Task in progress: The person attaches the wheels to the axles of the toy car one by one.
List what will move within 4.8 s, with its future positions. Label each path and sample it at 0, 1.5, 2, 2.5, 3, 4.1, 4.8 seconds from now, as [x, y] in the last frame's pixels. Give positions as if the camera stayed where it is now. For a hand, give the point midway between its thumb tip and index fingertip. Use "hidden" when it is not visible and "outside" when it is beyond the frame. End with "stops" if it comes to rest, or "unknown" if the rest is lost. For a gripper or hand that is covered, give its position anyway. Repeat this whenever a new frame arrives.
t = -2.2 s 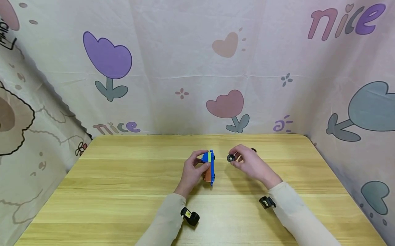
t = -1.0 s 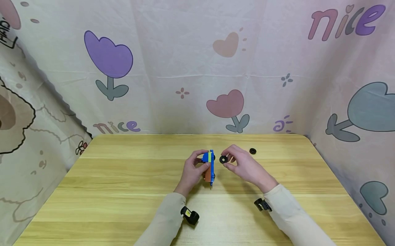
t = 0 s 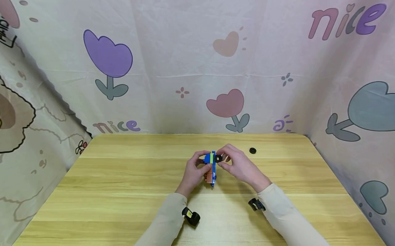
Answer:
right hand: [214, 161] [209, 161] [213, 160] [212, 158] [213, 158] [228, 157] [252, 153]

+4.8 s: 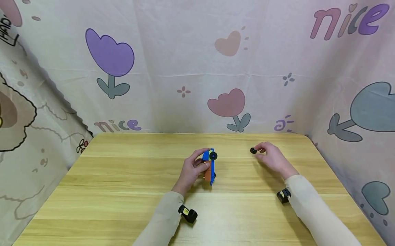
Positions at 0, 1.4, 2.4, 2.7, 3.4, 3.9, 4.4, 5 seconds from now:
black toy wheel: [253, 150] [254, 151] [250, 155] [249, 157] [244, 161] [241, 164] [239, 166] [235, 170]
right hand: [253, 152] [251, 152] [247, 156] [246, 158] [242, 162] [238, 166] [236, 169] [231, 173]

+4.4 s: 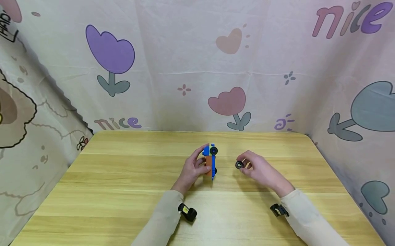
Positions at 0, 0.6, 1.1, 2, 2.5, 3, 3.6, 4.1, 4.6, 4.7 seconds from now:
black toy wheel: [239, 165] [235, 168] [231, 170] [224, 171] [221, 170] [218, 171] stops
right hand: [236, 167] [231, 171] [227, 173] [220, 174] [216, 173] stops

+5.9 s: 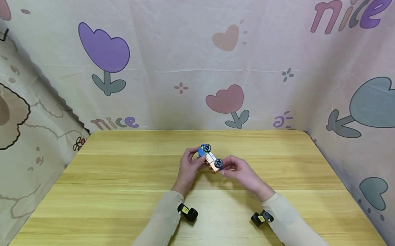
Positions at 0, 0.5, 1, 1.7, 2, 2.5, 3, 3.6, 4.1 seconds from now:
blue and orange toy truck: [210, 159] [210, 160] [212, 160] [212, 159] [212, 157] [211, 154] stops
black toy wheel: [218, 163] [219, 160] [221, 157] [220, 153] [221, 151] hidden hidden hidden hidden
right hand: [217, 170] [220, 168] [223, 161] [220, 159] [221, 157] [220, 155] [220, 152] stops

